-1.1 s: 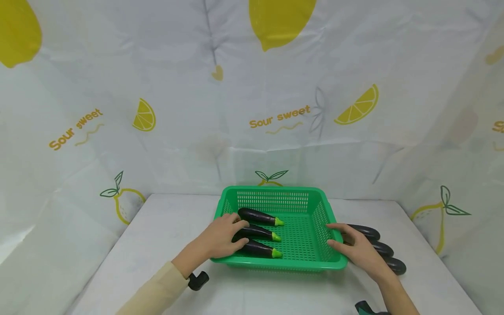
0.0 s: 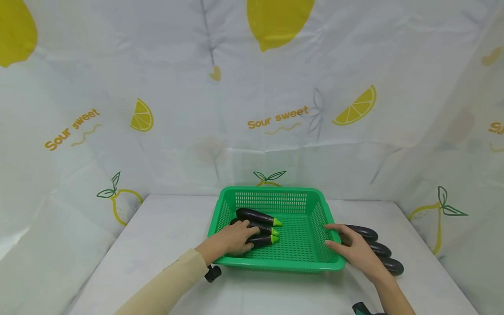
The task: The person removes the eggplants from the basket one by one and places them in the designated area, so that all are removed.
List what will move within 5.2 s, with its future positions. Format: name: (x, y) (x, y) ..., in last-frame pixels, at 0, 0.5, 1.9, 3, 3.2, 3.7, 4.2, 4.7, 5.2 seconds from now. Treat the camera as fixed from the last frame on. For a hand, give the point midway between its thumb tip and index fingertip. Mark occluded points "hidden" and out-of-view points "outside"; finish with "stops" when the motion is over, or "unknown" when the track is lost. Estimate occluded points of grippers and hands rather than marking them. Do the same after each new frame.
dark purple eggplant with green stem: (255, 241) (254, 240) (233, 220) (192, 206) (188, 206) (189, 216) (197, 224) (199, 225) (195, 227)
left hand: (262, 241) (262, 239) (237, 219) (193, 205) (188, 205) (191, 213) (199, 220) (202, 220) (200, 213)

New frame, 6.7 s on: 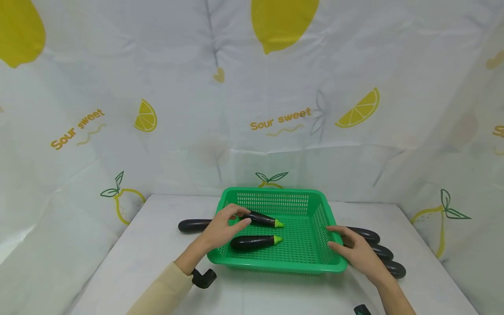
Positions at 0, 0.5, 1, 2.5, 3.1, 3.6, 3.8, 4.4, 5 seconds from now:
dark purple eggplant with green stem: (254, 242) (254, 242) (256, 242) (258, 228) (241, 220) (219, 214) (210, 212) (190, 213) (185, 220)
left hand: (256, 218) (266, 229) (268, 237) (263, 227) (244, 219) (221, 213) (212, 212) (192, 212) (186, 219)

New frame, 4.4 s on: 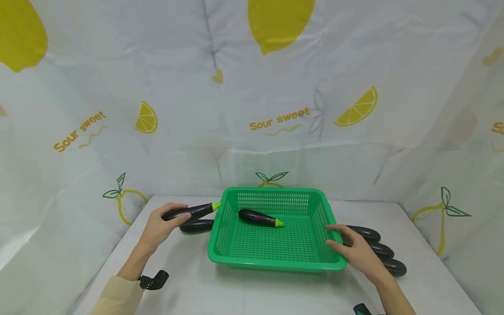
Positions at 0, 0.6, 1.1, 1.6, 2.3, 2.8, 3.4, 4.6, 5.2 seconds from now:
dark purple eggplant with green stem: (191, 213) (185, 220) (194, 231) (197, 232) (199, 231) (194, 233) stops
left hand: (193, 212) (187, 219) (197, 229) (202, 233) (202, 230) (204, 215) (222, 203) (262, 190) (264, 199)

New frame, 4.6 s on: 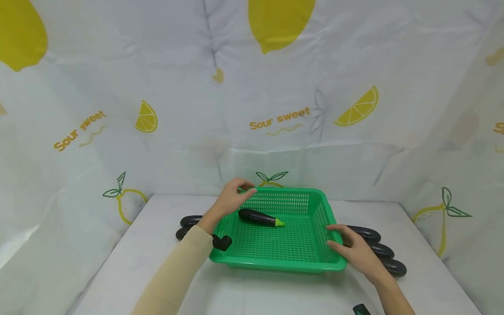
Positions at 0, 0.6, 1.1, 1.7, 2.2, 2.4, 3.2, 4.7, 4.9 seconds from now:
dark purple eggplant with green stem: (260, 218) (260, 218) (261, 220) (264, 219) (267, 217) (266, 216) (260, 205) (198, 207) (192, 210)
left hand: (262, 190) (264, 199) (267, 213) (266, 219) (271, 213) (270, 210) (262, 199) (196, 205) (189, 208)

